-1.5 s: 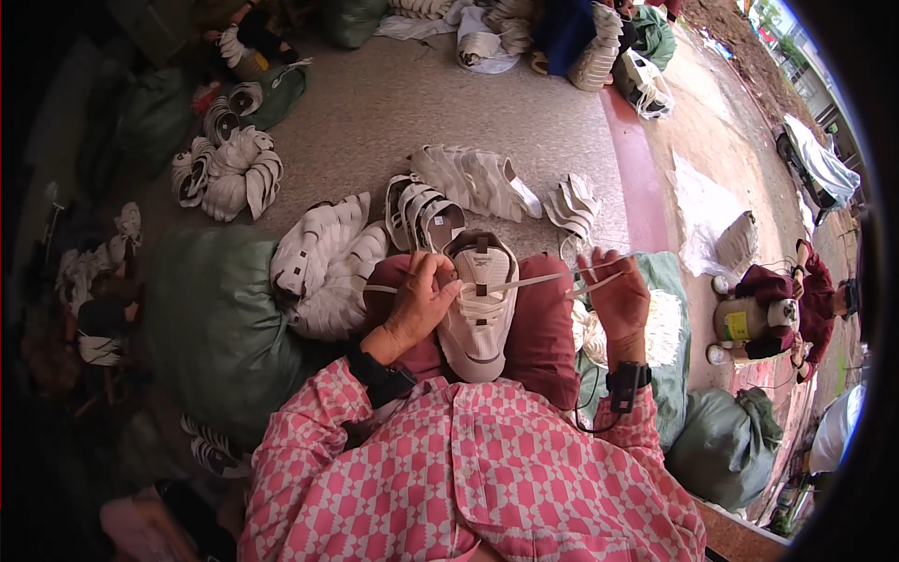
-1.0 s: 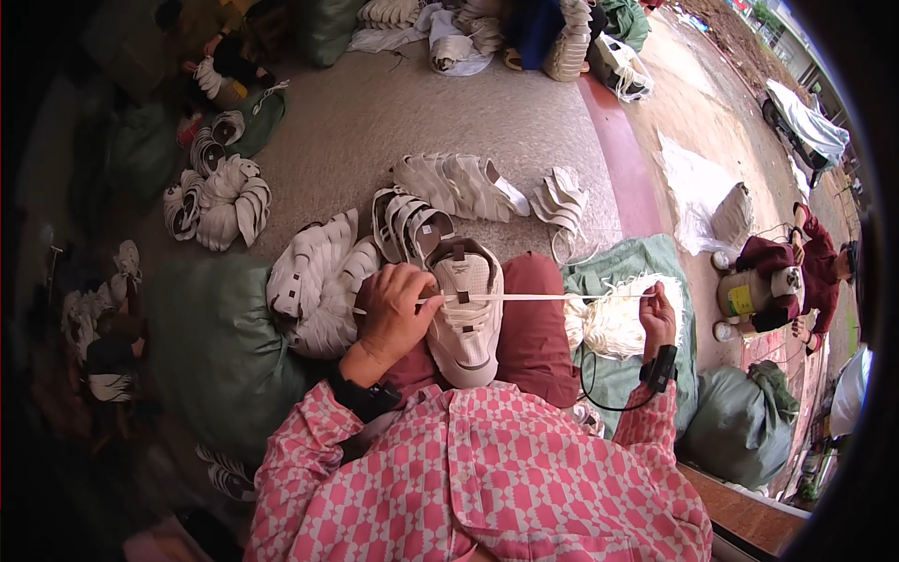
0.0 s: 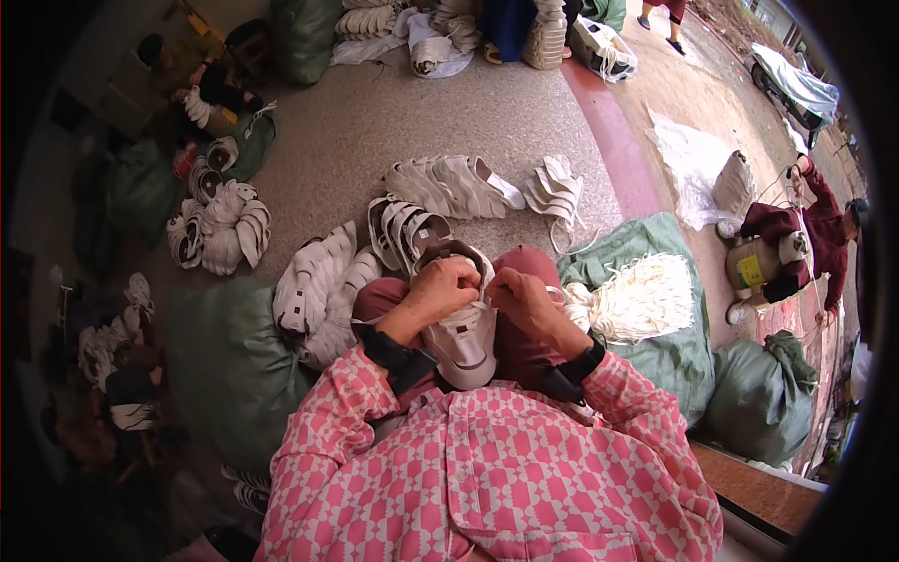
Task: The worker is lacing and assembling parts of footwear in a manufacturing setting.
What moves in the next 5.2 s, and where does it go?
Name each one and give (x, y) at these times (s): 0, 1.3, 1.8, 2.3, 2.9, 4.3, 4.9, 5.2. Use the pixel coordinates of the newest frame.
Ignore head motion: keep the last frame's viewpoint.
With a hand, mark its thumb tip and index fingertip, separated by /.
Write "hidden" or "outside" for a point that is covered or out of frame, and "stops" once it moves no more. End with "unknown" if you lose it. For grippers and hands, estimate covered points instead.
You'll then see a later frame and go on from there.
white shoelace: (475, 305) (443, 287) (456, 297) (475, 301) (478, 301) (480, 305) stops
left hand: (473, 294)/(473, 284) (321, 262)/(316, 256) (424, 322)/(420, 321) (467, 287)/(468, 277) (465, 282)/(458, 275) (477, 291)/(477, 284) stops
right hand: (494, 293)/(495, 292) (515, 280)/(503, 279) (502, 292)/(504, 307) (514, 296)/(505, 299) (513, 283)/(506, 293) (499, 294)/(498, 298) (515, 285)/(507, 279) (513, 293)/(500, 283)

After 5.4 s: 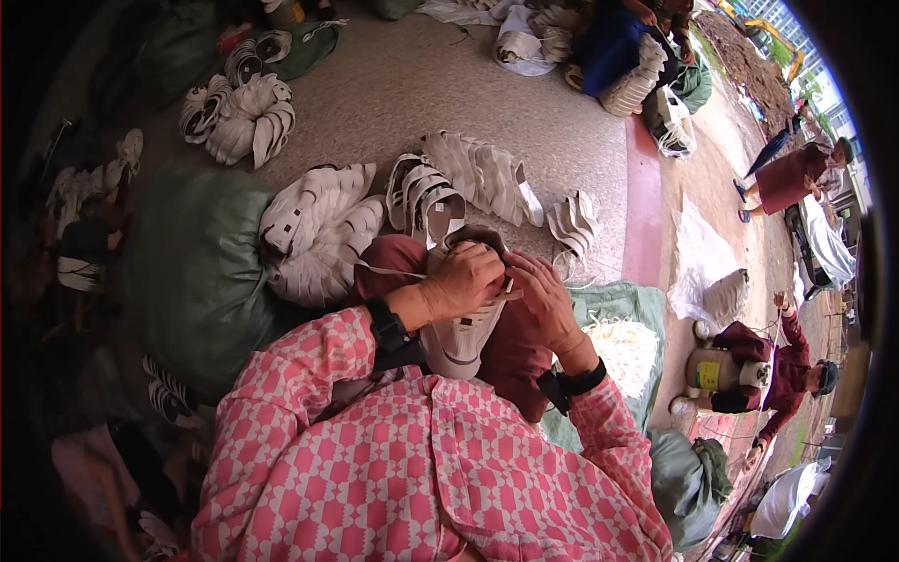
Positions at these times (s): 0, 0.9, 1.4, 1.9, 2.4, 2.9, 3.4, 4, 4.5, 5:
white shoelace: (492, 299) (476, 281) (483, 288) (481, 292) (453, 279) (462, 285) (467, 287) (453, 291) stops
left hand: (493, 287)/(495, 280) (501, 260)/(482, 257) (493, 273)/(476, 270) (489, 264)/(472, 255) (411, 266)/(430, 265) (218, 233)/(236, 224) (335, 244)/(349, 253) (439, 292)/(435, 294) (452, 292)/(441, 289) (445, 282)/(459, 263)
right hand: (519, 297)/(513, 273) (507, 306)/(506, 294) (513, 309)/(517, 297) (514, 302)/(518, 295) (495, 276)/(500, 270) (552, 273)/(547, 269) (591, 308)/(587, 308) (470, 298)/(463, 289) (461, 305)/(459, 289) (467, 274)/(463, 269)

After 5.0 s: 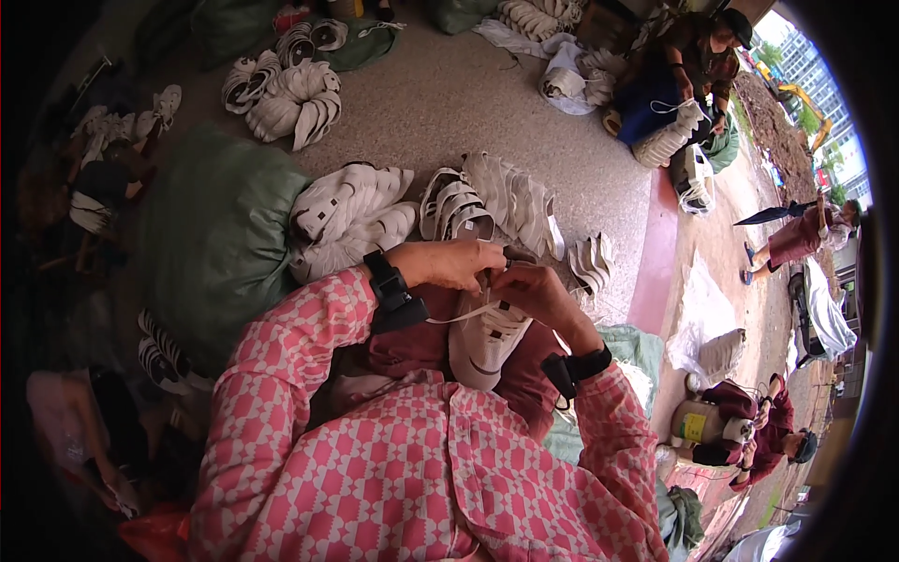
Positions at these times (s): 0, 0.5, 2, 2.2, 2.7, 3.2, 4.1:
white shoelace: (486, 305) (488, 304) (514, 303) (527, 308) (534, 300) (518, 308) (521, 300)
left hand: (476, 296)/(493, 280) (480, 300)/(483, 283) (501, 284)/(498, 275) (504, 292)/(504, 283) (520, 297)/(523, 286) (519, 300)/(526, 293) (504, 290)/(519, 273)
right hand: (499, 291)/(496, 286) (515, 286)/(509, 278) (551, 319)/(542, 323) (572, 316)/(567, 330) (547, 246)/(545, 220) (548, 296)/(539, 318) (540, 244)/(524, 225)

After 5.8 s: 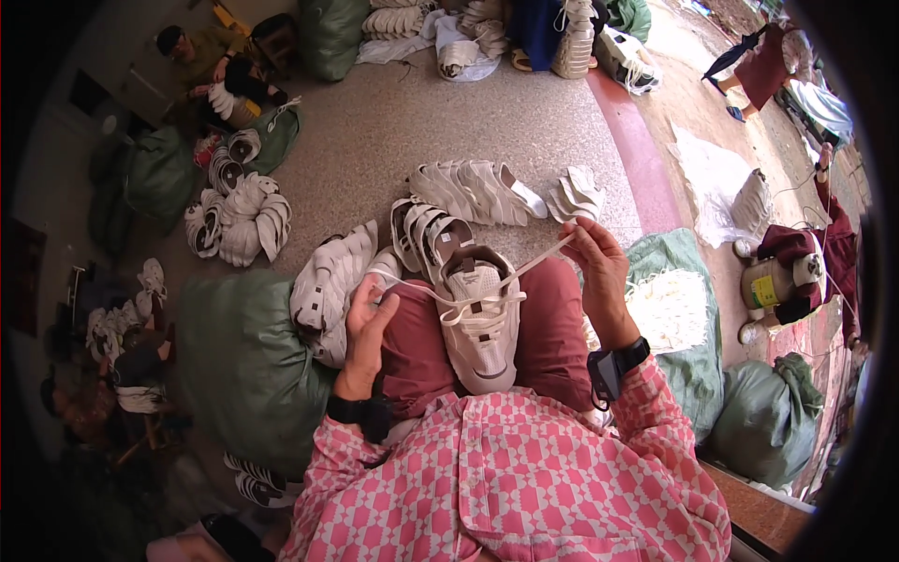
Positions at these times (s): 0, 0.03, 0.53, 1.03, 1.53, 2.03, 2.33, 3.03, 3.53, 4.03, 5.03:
white sneaker upper: (480, 322) (480, 322) (480, 322) (480, 322) (480, 322) (480, 322) (480, 323) (479, 327) (471, 324) (462, 324) (458, 315)
white shoelace: (480, 298) (481, 298) (479, 298) (479, 297) (481, 299) (478, 300) (479, 305) (491, 309) (481, 301) (462, 294) (450, 292)
left hand: (391, 298)/(375, 277) (387, 295)/(377, 276) (345, 291)/(346, 282) (342, 295)/(344, 280) (330, 296)/(348, 270) (345, 311)/(349, 305) (436, 287)/(436, 276) (485, 294)/(485, 285) (472, 291)/(474, 283) (450, 286)/(447, 282) (426, 290)/(415, 284)
right hand: (582, 231)/(577, 219) (583, 231)/(579, 218) (584, 239)/(578, 227) (582, 229)/(589, 208) (586, 228)/(579, 226) (565, 243)/(560, 244) (521, 283)/(520, 291) (508, 287)/(502, 297) (492, 286)/(490, 298) (473, 291)/(464, 275) (479, 287)/(467, 279)

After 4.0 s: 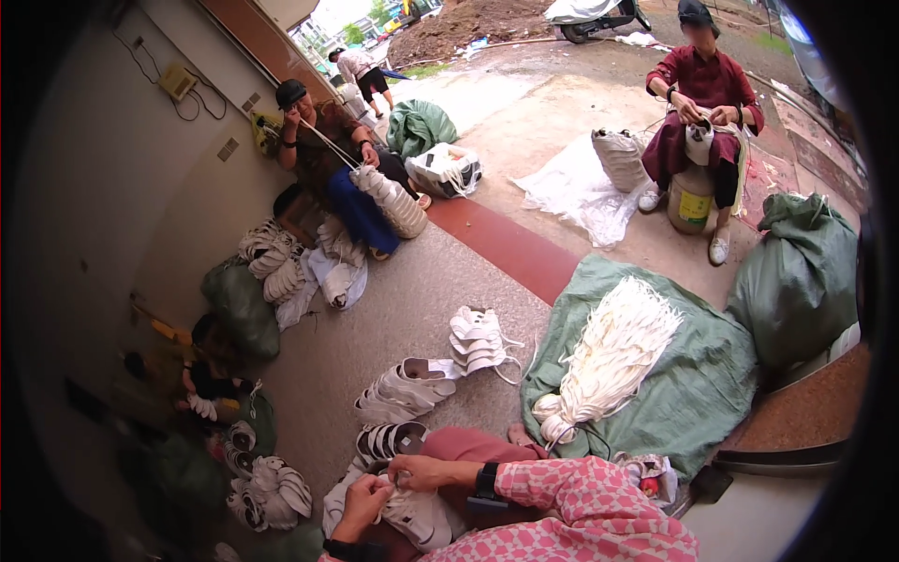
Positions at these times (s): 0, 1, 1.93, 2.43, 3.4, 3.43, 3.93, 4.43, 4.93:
white shoelace: (399, 490) (391, 493) (388, 489) (400, 492) (406, 489) (406, 489) (405, 490) (412, 488) (422, 482)
left hand: (386, 490)/(384, 488) (378, 499)/(372, 498) (366, 490)/(363, 490) (380, 492)/(376, 492) (377, 486)/(377, 486) (376, 486)/(376, 486) (370, 486)/(366, 486) (402, 483)/(400, 477) (413, 474)/(408, 475)
right hand: (403, 485)/(392, 477) (401, 482)/(392, 480) (399, 480)/(393, 477) (408, 481)/(406, 478) (424, 465)/(403, 460) (427, 462)/(406, 458) (431, 470)/(421, 465) (433, 471)/(429, 466) (428, 467)/(432, 461)

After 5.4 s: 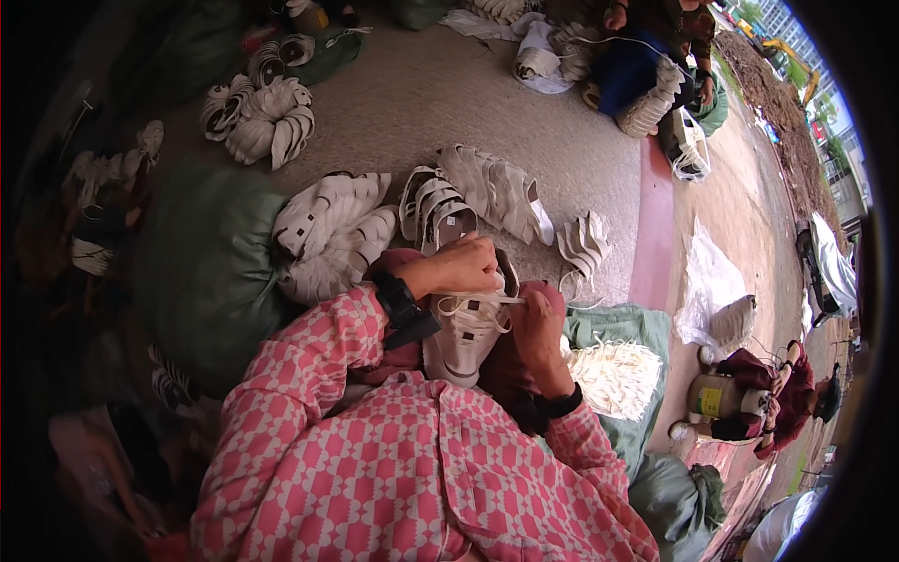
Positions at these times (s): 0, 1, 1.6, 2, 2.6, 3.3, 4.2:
white shoelace: (478, 299) (464, 288) (470, 294) (469, 294) (459, 294) (460, 305) (461, 305)
left hand: (492, 283)/(477, 278) (388, 231)/(408, 241) (327, 218)/(344, 219) (342, 216)/(365, 207) (360, 223)/(374, 221) (441, 284)/(438, 283) (450, 282)/(446, 279)
right hand: (517, 305)/(523, 302) (515, 346)/(497, 335) outside outside (501, 301)/(499, 285) (469, 297)/(468, 292) (467, 289)/(472, 278)

